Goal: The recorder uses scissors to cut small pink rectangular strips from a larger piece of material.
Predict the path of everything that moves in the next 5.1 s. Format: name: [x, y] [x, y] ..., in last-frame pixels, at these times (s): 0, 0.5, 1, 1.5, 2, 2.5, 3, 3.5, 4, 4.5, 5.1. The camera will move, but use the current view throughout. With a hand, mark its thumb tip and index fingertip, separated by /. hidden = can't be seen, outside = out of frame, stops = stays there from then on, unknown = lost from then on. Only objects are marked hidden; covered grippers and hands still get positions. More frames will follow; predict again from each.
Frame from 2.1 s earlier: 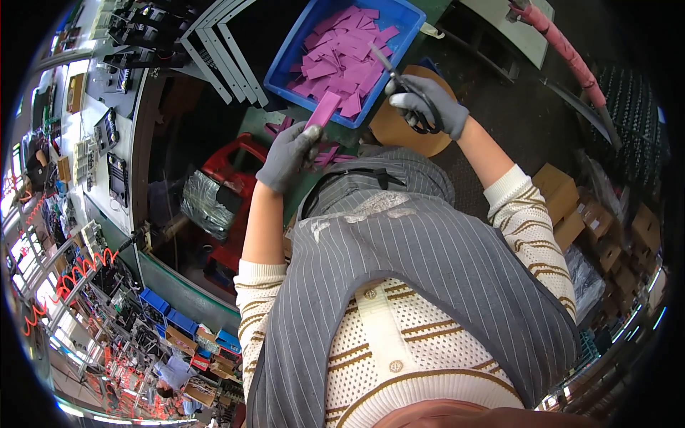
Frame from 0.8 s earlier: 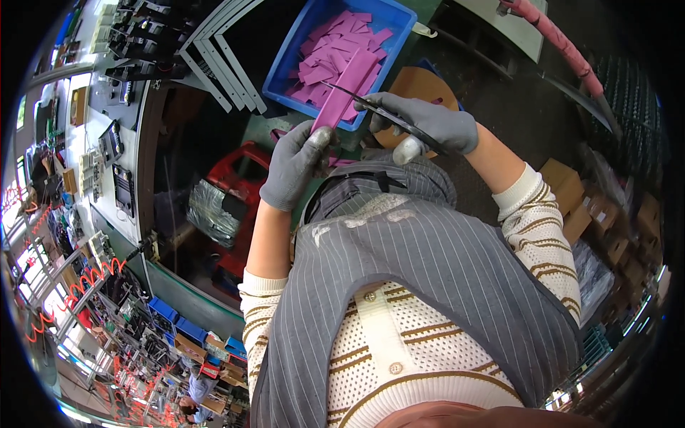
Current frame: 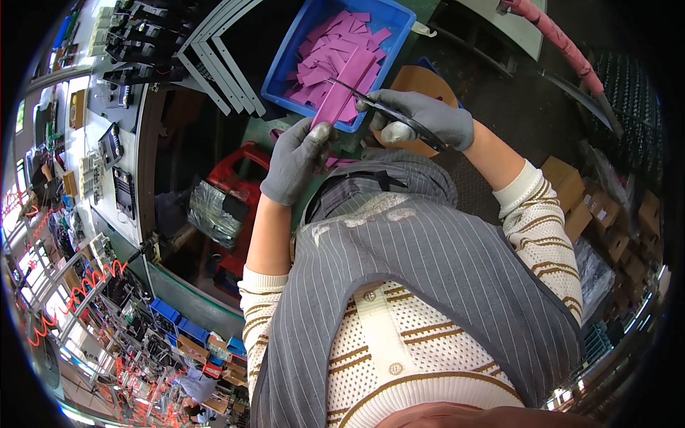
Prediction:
black-handled scissors: [387, 112] [387, 111] [384, 103] [374, 99] [399, 91] [387, 116] [388, 116] [387, 108] [375, 96] [404, 100] [380, 114]
bunch of long pink strips: [340, 92] [341, 92] [331, 106] [355, 130] [320, 90] [343, 94] [343, 94] [335, 108] [356, 127] [321, 88] [338, 93]
left hand: [328, 125]/[336, 136] [329, 125]/[335, 138] [330, 117]/[333, 130] [355, 143]/[359, 152] [314, 127]/[325, 137] [332, 128]/[340, 139] [332, 128]/[339, 139] [334, 120]/[338, 132] [358, 140]/[362, 151] [311, 119]/[325, 133] [327, 123]/[336, 137]
right hand: [386, 137]/[363, 107] [379, 132]/[364, 109] [380, 114]/[379, 115] [369, 124]/[360, 101] [412, 125]/[383, 86] [394, 160]/[366, 111] [388, 150]/[368, 111] [388, 120]/[384, 123] [368, 121]/[358, 91] [411, 137]/[382, 82] [381, 149]/[363, 115]

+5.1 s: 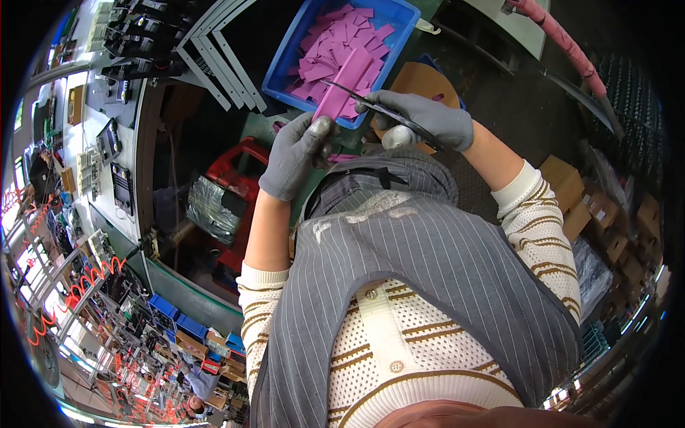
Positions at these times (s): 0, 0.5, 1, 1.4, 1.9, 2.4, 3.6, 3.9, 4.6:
black-handled scissors: [383, 111] [388, 95] [387, 58] [411, 107] [389, 111] [385, 112] [364, 97] [388, 55] [384, 114]
bunch of long pink strips: [340, 89] [327, 101] [351, 104] [324, 83] [340, 85] [340, 87] [351, 121] [353, 100] [342, 88]
left hand: [329, 119]/[337, 133] [326, 109]/[332, 123] [340, 128]/[346, 141] [314, 113]/[326, 125] [329, 113]/[339, 128] [334, 113]/[342, 127] [355, 133]/[359, 144] [337, 129]/[345, 142] [332, 116]/[341, 128]
right hand: [384, 146]/[365, 112] [381, 109]/[381, 108] [373, 85]/[364, 59] [422, 152]/[387, 102] [393, 157]/[369, 107] [386, 152]/[365, 110] [361, 123]/[351, 100] [380, 83]/[367, 54] [390, 156]/[363, 107]

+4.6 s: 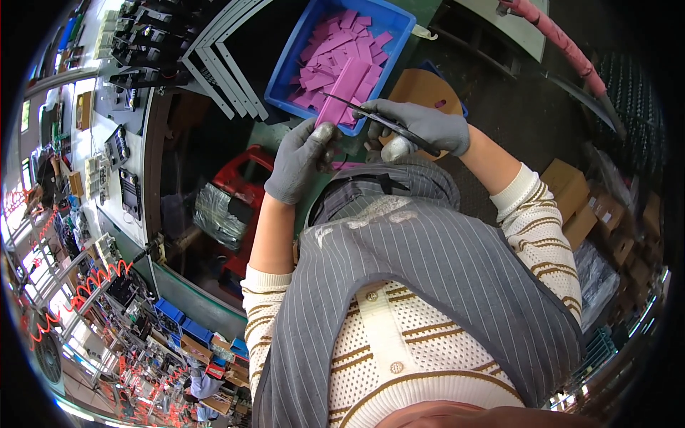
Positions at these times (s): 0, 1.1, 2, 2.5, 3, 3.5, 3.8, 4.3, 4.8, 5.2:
black-handled scissors: [381, 121] [396, 84] [393, 124] [382, 116] [385, 108] [373, 94] [394, 63] [384, 123] [381, 120] [381, 107]
bunch of long pink strips: [340, 96] [332, 119] [331, 92] [341, 97] [330, 106] [354, 125] [330, 97] [340, 96] [342, 98] [330, 104]
left hand: [331, 124]/[341, 136] [332, 128]/[337, 141] [322, 120]/[333, 132] [331, 124]/[339, 136] [331, 113]/[336, 127] [351, 137]/[355, 146] [323, 130]/[333, 141] [328, 125]/[336, 137] [331, 127]/[339, 139] [329, 112]/[334, 125]
right hand: [386, 162]/[362, 114] [384, 105]/[378, 94] [397, 154]/[371, 115] [377, 146]/[361, 119] [379, 121]/[382, 122] [367, 118]/[356, 93] [389, 92]/[372, 57] [389, 166]/[363, 115] [378, 143]/[360, 118] [380, 120]/[377, 120]

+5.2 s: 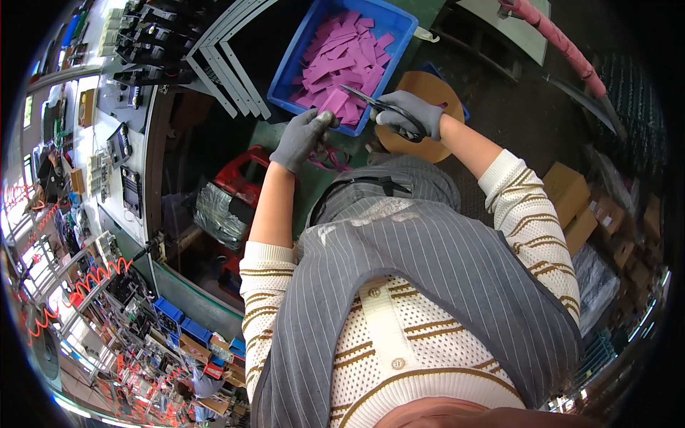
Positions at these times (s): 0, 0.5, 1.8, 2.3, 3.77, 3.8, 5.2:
black-handled scissors: [383, 107] [374, 100] [386, 121] [385, 111] [390, 120] [390, 120] [364, 92]
bunch of long pink strips: [333, 104] [359, 128] [346, 96] [340, 104] [348, 93] [348, 93] [349, 124]
left hand: [332, 112]/[336, 125] [358, 137]/[363, 148] [335, 125]/[343, 137] [338, 112]/[341, 126] [335, 122]/[342, 136] [335, 122]/[342, 136] [348, 138]/[353, 146]
right hand: [382, 120]/[379, 121] [370, 125]/[359, 102] [382, 152]/[368, 113] [382, 123]/[380, 124] [395, 166]/[369, 113] [394, 166]/[368, 112] [359, 120]/[348, 93]

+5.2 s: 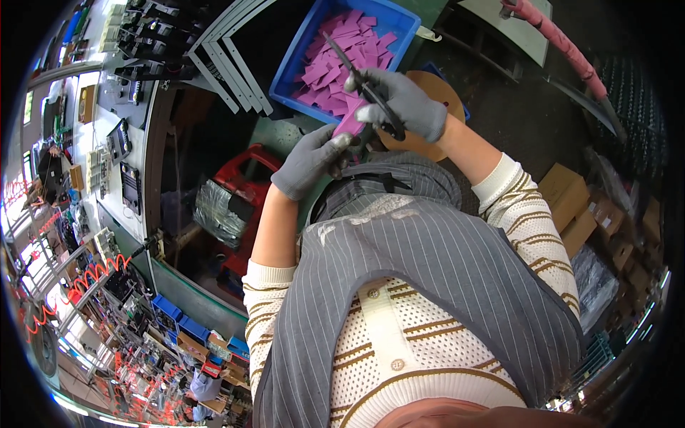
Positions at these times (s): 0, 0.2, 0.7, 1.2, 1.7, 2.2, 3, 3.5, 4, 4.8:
black-handled scissors: [367, 90] [385, 55] [394, 121] [387, 114] [387, 102] [389, 87] [403, 131] [393, 119] [390, 105] [390, 61]
bunch of long pink strips: [351, 121] [349, 101] [337, 86] [342, 88] [341, 95] [349, 120] [340, 87] [350, 94] [339, 101] [350, 107]
left hand: [350, 135]/[355, 143] [334, 131]/[343, 143] [325, 119]/[334, 133] [329, 120]/[338, 135] [337, 106]/[343, 121] [346, 130]/[352, 141] [329, 118]/[337, 132] [339, 122]/[346, 135] [339, 107]/[343, 121] [336, 132]/[344, 145]
right hand: [361, 117]/[351, 90] [371, 80]/[361, 52] [400, 167]/[372, 111] [385, 146]/[362, 104] [386, 116]/[382, 115] [377, 109]/[371, 91] [408, 172]/[385, 121] [390, 159]/[372, 112] [380, 118]/[384, 122] [377, 86]/[367, 60]

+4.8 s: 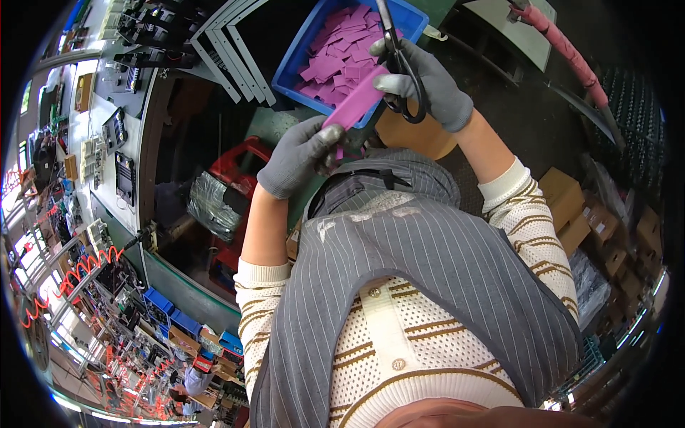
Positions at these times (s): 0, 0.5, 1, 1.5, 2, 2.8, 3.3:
black-handled scissors: [398, 58] [399, 127] [390, 117] [396, 93] [389, 68] [393, 115] [390, 113]
bunch of long pink strips: [355, 102] [346, 86] [352, 90] [335, 102] [359, 109] [348, 85] [347, 85]
left hand: [341, 127]/[346, 140] [333, 113]/[341, 127] [340, 116]/[346, 129] [335, 110]/[337, 124] [350, 130]/[357, 141] [338, 110]/[343, 124] [338, 110]/[345, 124]
right hand: [384, 82]/[374, 56] [400, 171]/[374, 116] [380, 145]/[370, 114] [391, 102]/[387, 103] [380, 96]/[368, 66] [389, 155]/[373, 104] [386, 150]/[368, 104]

